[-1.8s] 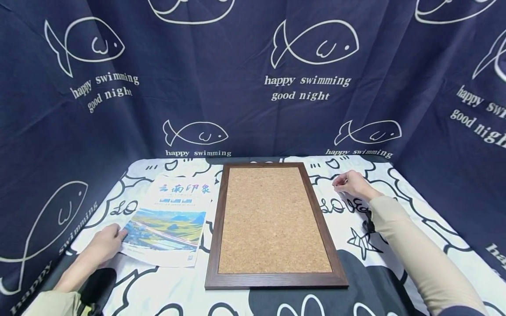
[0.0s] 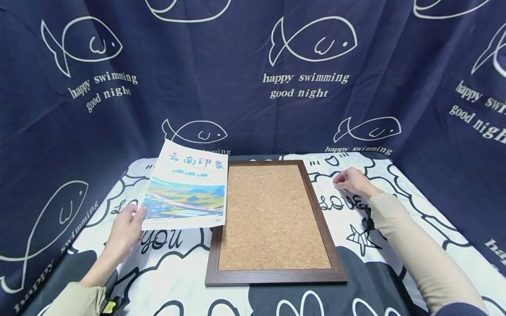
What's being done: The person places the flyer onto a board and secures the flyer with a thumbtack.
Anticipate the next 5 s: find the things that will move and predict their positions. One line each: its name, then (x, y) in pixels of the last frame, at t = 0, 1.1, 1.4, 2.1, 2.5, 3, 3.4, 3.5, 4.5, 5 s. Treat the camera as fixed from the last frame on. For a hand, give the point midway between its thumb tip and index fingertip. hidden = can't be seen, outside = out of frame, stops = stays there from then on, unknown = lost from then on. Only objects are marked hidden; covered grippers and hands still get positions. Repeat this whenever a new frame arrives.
white flyer with colorful landscape picture: (189, 186) (233, 185) (243, 188) (261, 199) (268, 208) stops
small thumbtack: (334, 183) (334, 183) (334, 183) (334, 182) (333, 180) (328, 173) (315, 167) (309, 166) (266, 168) (265, 171)
left hand: (147, 208) (196, 207) (206, 207) (228, 215) (239, 223) (244, 228) (237, 223) (240, 224) (258, 235) unknown
right hand: (340, 185) (340, 186) (340, 185) (341, 185) (340, 181) (334, 174) (321, 168) (316, 167) (272, 168) (270, 172)

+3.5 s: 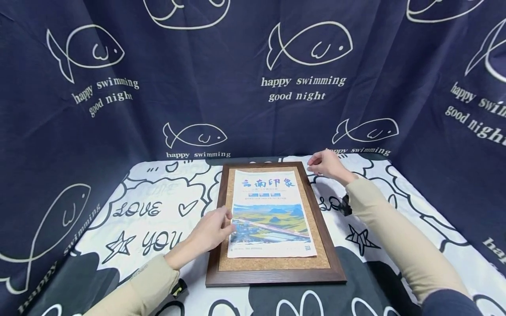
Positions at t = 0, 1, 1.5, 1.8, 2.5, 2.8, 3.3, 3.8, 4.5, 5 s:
small thumbtack: (308, 167) (265, 169) stops
left hand: (239, 224) (257, 235) unknown
right hand: (314, 168) (271, 170) (269, 173) stops

